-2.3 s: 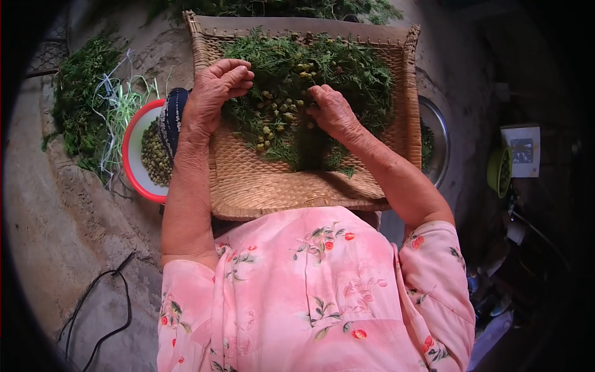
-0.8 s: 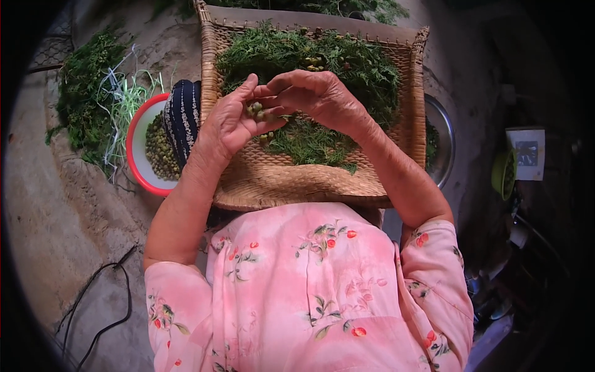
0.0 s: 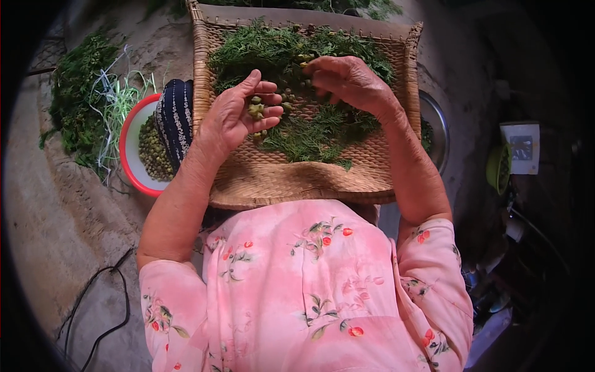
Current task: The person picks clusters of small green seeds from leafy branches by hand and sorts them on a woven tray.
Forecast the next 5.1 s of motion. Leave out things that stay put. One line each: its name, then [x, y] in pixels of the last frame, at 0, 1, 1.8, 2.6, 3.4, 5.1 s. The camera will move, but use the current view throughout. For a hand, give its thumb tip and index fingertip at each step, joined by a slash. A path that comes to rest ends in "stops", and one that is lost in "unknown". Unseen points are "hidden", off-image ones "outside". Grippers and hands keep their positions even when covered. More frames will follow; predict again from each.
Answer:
handful of small green seeds: [256, 108] [253, 109] [259, 119] [258, 113] [260, 111] [234, 92]
left hand: [256, 72]/[272, 88] [261, 78]/[269, 85] [267, 88]/[275, 96] [268, 82]/[276, 92] [271, 79]/[280, 92] [228, 62]/[243, 68]
right hand: [314, 79]/[308, 74] [326, 110]/[322, 104] [316, 95]/[316, 95] [306, 82]/[303, 74] [344, 116]/[340, 107] [313, 151]/[316, 150]

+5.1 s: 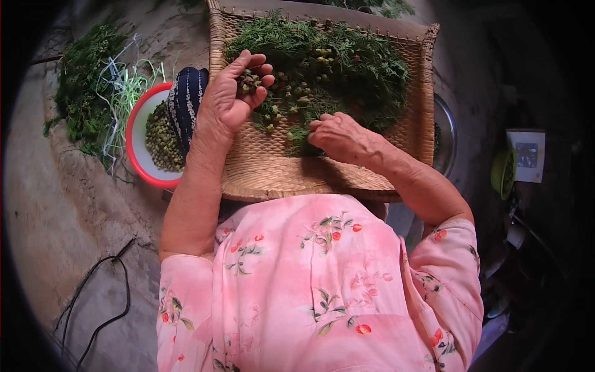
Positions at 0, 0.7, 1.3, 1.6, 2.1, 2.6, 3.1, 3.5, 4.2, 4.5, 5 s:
handful of small green seeds: [248, 83] [251, 81] [264, 91] [276, 103] [266, 85] [265, 86] [271, 91] [277, 99] [249, 73] [257, 79] [268, 88]
left hand: [246, 51]/[260, 59] [250, 51]/[262, 57] [268, 60]/[277, 69] [295, 77]/[297, 81] [270, 57]/[277, 63] [269, 59]/[274, 63] [270, 58]/[280, 72] [276, 58]/[289, 78] [234, 42]/[258, 52] [249, 45]/[268, 58] [261, 50]/[277, 67]
right hand: [326, 146]/[328, 145] [309, 96]/[306, 93] [305, 97]/[307, 85] [301, 91]/[305, 81] [304, 102]/[309, 80] [302, 100]/[301, 85] [296, 86]/[296, 66] [288, 89]/[281, 75] [298, 117]/[295, 108] [297, 125]/[294, 118] [291, 76]/[290, 58]

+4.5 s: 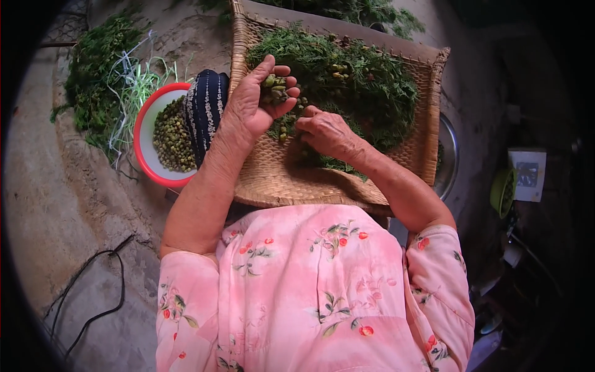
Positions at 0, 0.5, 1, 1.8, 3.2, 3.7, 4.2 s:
handful of small green seeds: [273, 89] [283, 99] [270, 88] stops
left hand: [268, 56]/[285, 70] [279, 61]/[293, 79] [268, 57]/[279, 66] [271, 56]/[281, 64] [273, 57]/[280, 66] [273, 61]/[280, 69] [273, 62]/[281, 70]
right hand: [307, 136]/[304, 129] [307, 89]/[308, 72] [298, 122]/[293, 114] [288, 143]/[289, 133] [328, 103]/[322, 100] [301, 107]/[302, 97] [294, 110]/[293, 104]

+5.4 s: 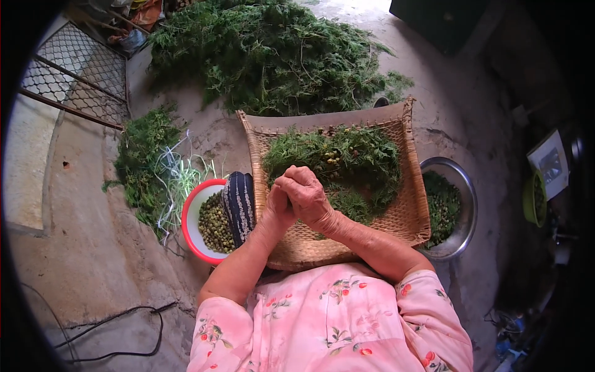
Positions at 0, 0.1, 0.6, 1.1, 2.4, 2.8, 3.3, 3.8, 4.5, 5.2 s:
handful of small green seeds: hidden hidden [296, 184] hidden [474, 186] hidden hidden hidden hidden hidden
left hand: [287, 178]/[296, 176] [287, 179]/[296, 177] [284, 166]/[292, 167] [335, 187]/[330, 181] [318, 182]/[311, 175] [298, 170]/[295, 155] [302, 174]/[303, 161] [308, 183]/[312, 169] [296, 177]/[299, 165] [307, 192]/[309, 188]
right hand: [286, 194]/[280, 180] [283, 199]/[277, 187] [320, 162]/[305, 163] [324, 172]/[305, 173] [482, 181]/[476, 176] [481, 218]/[476, 216] [396, 143]/[389, 139] [334, 169]/[326, 159] [315, 193]/[307, 175] [349, 197]/[343, 189]

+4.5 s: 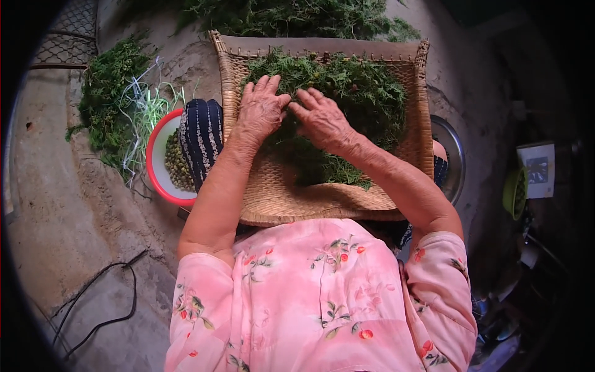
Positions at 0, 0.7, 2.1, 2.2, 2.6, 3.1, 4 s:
handful of small green seeds: hidden [319, 113] [319, 113] [319, 113] [319, 113] [319, 113] [294, 110]
left hand: [281, 107]/[286, 93] [293, 126]/[296, 121] [293, 120]/[294, 119] [299, 120]/[299, 117] [307, 93]/[311, 108] [304, 92]/[306, 105] [299, 89]/[304, 105]
right hand: [302, 129]/[295, 106] [342, 139]/[336, 129] [343, 123]/[341, 115] [342, 123]/[341, 114] [330, 107]/[325, 100] [335, 115]/[336, 106] [328, 118]/[328, 112]

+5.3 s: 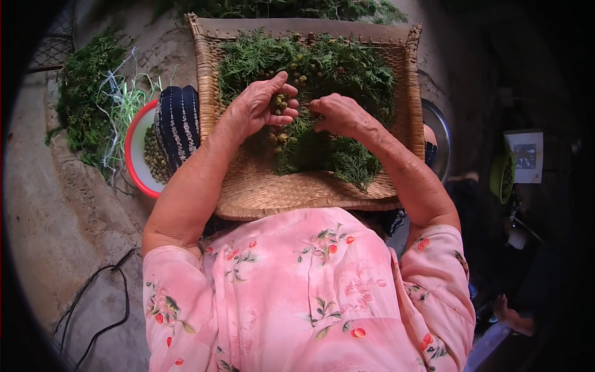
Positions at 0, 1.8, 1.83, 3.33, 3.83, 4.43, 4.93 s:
handful of small green seeds: [280, 103] [272, 97] [272, 96] [268, 94] [266, 94] [261, 101] [287, 100]
left hand: [284, 72]/[294, 92] [279, 70]/[284, 83] [279, 70]/[284, 83] [273, 67]/[278, 80] [271, 62]/[279, 78] [265, 76]/[270, 84] [290, 66]/[289, 78]
right hand: [318, 121]/[317, 111] [314, 113]/[313, 103] [314, 113]/[313, 103] [292, 123]/[288, 118] [292, 81]/[290, 73] [283, 138]/[279, 133] [300, 90]/[295, 78]

